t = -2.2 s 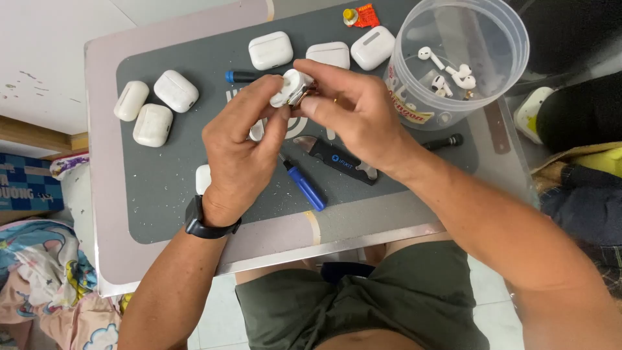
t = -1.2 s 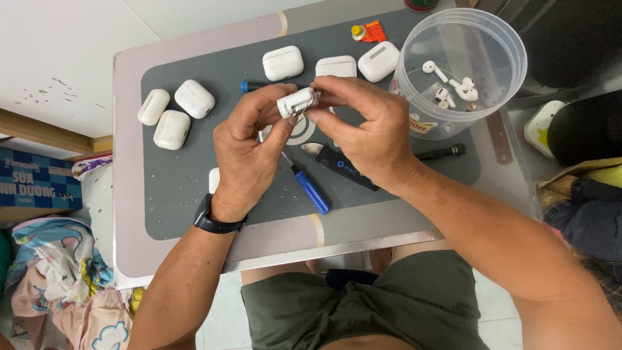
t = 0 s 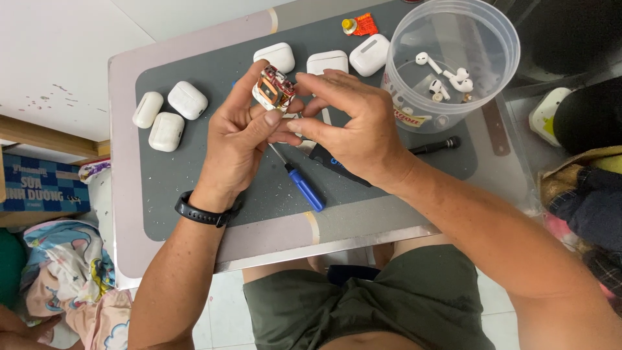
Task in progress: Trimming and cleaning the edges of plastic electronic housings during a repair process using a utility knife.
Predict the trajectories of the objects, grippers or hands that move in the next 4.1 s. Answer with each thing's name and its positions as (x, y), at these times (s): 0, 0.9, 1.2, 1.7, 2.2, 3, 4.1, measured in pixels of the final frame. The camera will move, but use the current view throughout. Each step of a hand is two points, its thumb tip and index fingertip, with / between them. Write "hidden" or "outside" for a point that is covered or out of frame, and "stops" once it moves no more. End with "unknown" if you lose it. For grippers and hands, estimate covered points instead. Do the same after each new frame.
white earbud case inner assembly with red circuit board and copper coil: (274, 89) (279, 102) (275, 109) (271, 127) (267, 146) (262, 143) (279, 118)
left hand: (278, 116)/(265, 62) (280, 120)/(304, 97) (282, 133)/(305, 145) (276, 156)/(303, 154) (278, 181)/(299, 185) (274, 175)/(303, 154) (279, 127)/(265, 93)
right hand: (289, 121)/(299, 77) (288, 120)/(293, 120) (283, 130)/(290, 108) (278, 150)/(289, 126) (272, 157)/(283, 139) (297, 148)/(281, 137) (289, 133)/(295, 118)

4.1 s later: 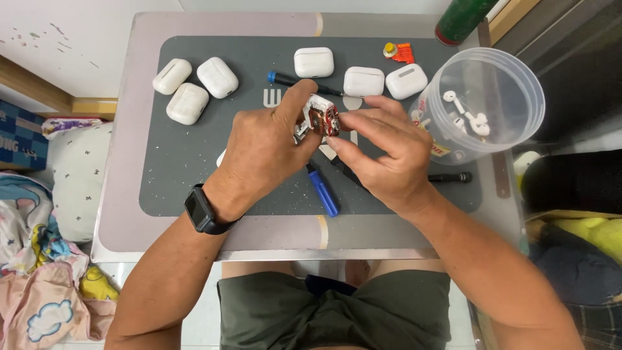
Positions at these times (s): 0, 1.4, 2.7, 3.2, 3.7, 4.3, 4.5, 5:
white earbud case inner assembly with red circuit board and copper coil: (321, 117) (337, 120) (335, 116) stops
left hand: (313, 126)/(312, 90) (346, 136)/(331, 89) (345, 130)/(329, 84) (343, 128)/(332, 86) (346, 132)/(333, 88) (346, 133)/(336, 88) (339, 139)/(340, 100) (351, 133)/(325, 136)
right hand: (330, 134)/(342, 120) (342, 128)/(356, 123) (340, 122)/(352, 122) (343, 123)/(354, 118) (342, 122)/(354, 121) (344, 121)/(351, 122) (341, 118)/(350, 117) (349, 121)/(350, 107)

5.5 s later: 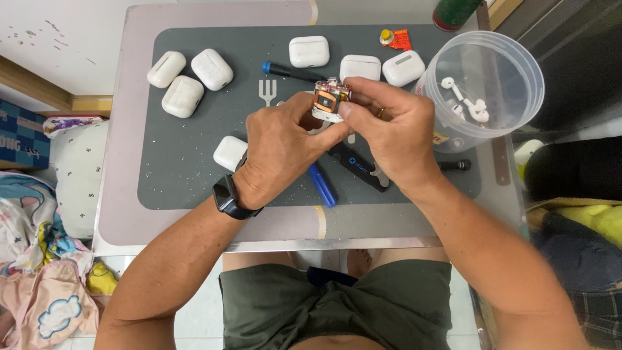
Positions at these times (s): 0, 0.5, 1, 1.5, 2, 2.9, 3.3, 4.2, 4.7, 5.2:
white earbud case inner assembly with red circuit board and copper coil: (330, 100) (337, 90) (338, 89) (338, 91) (339, 89) (340, 95) (342, 93) stops
left hand: (346, 120)/(319, 111) (326, 93)/(338, 76) (328, 104)/(330, 68) (328, 110)/(327, 71) (328, 109)/(328, 69) (325, 100)/(340, 80) (326, 100)/(343, 78) (323, 105)/(331, 71) (327, 104)/(333, 73) (325, 105)/(331, 67)
right hand: (344, 108)/(347, 81) (350, 101)/(358, 65) (347, 105)/(355, 72) (349, 103)/(353, 74) (346, 104)/(352, 74) (354, 97)/(357, 74) (356, 96)/(362, 68) stops

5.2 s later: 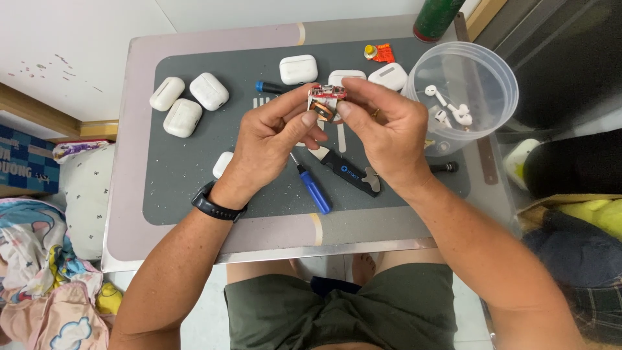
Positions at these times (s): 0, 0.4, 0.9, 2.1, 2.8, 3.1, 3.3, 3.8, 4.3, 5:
white earbud case inner assembly with red circuit board and copper coil: (326, 102) (320, 104) (323, 101) (331, 110) (331, 109) (330, 111) (327, 119) (325, 126) (325, 116) (320, 126)
left hand: (312, 117)/(315, 83) (311, 117)/(312, 80) (314, 119)/(310, 84) (334, 131)/(328, 90) (331, 133)/(320, 88) (333, 134)/(325, 87) (326, 138)/(331, 93) (308, 145)/(332, 96) (314, 133)/(319, 89) (303, 131)/(313, 122)
right hand: (345, 107)/(347, 81) (332, 111)/(336, 96) (345, 102)/(337, 91) (344, 92)/(334, 101) (328, 111)/(327, 92) (328, 114)/(324, 95) (325, 124)/(320, 102) (321, 129)/(315, 111) (321, 128)/(319, 102) (315, 138)/(316, 118)

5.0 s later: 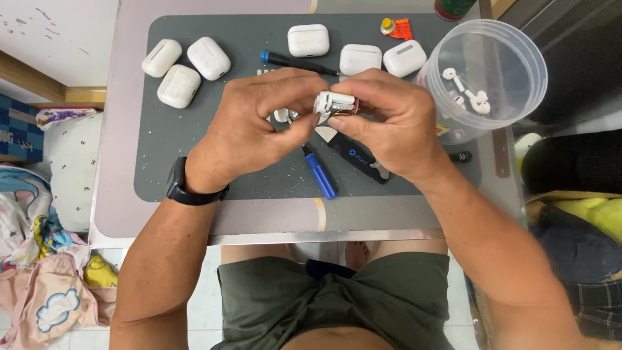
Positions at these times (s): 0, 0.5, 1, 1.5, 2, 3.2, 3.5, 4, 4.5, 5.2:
white earbud case inner assembly with red circuit board and copper coil: (335, 105) (336, 92) (340, 91) (338, 86) (339, 83) (347, 84) (347, 86) (338, 91) (336, 91) (332, 96)
small silver metal hinge piece: (291, 116) (291, 116) (291, 116) hidden hidden (301, 109) (296, 103) (284, 86) (323, 85) (322, 92)
left hand: (316, 109)/(328, 100) (327, 106)/(333, 88) (330, 108)/(336, 77) (318, 91)/(325, 70) (315, 87)/(326, 71) (291, 110)/(287, 118) (292, 102)/(285, 107) (283, 61)/(276, 78) (318, 92)/(317, 97) (317, 98)/(318, 98)
right hand: (328, 118)/(330, 96) (341, 109)/(334, 72) (347, 108)/(333, 89) (349, 94)/(335, 63) (348, 94)/(340, 59) (348, 88)/(340, 59) (347, 89)/(343, 62) (339, 96)/(334, 68) (337, 99)/(333, 65) (331, 106)/(332, 78)

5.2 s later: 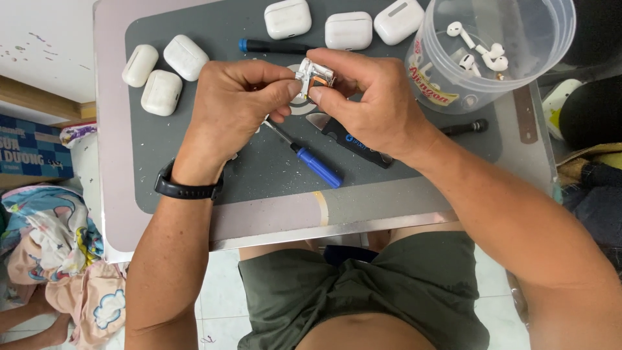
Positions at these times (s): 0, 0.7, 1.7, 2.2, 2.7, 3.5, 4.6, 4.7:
white earbud case inner assembly with red circuit board and copper coil: (315, 79) (320, 71) (318, 71) (317, 73) (318, 72) (320, 72) (344, 30) (351, 30)
small silver metal hinge piece: (297, 78) (298, 76) (299, 71) (302, 73) (297, 58) (293, 61) (346, 111) hidden
left hand: (298, 83)/(299, 83) (289, 82)/(289, 88) (300, 75)/(297, 92) (296, 74)/(300, 90) (293, 68)/(297, 83) (290, 70)/(284, 63) (313, 97)/(309, 115) (339, 109)/(324, 118)
right hand: (315, 90)/(311, 59) (318, 84)/(315, 51) (318, 85)/(314, 47) (318, 83)/(314, 48) (320, 75)/(316, 46) (320, 76)/(315, 43) (347, 37)/(348, 40) (354, 31)/(356, 43)

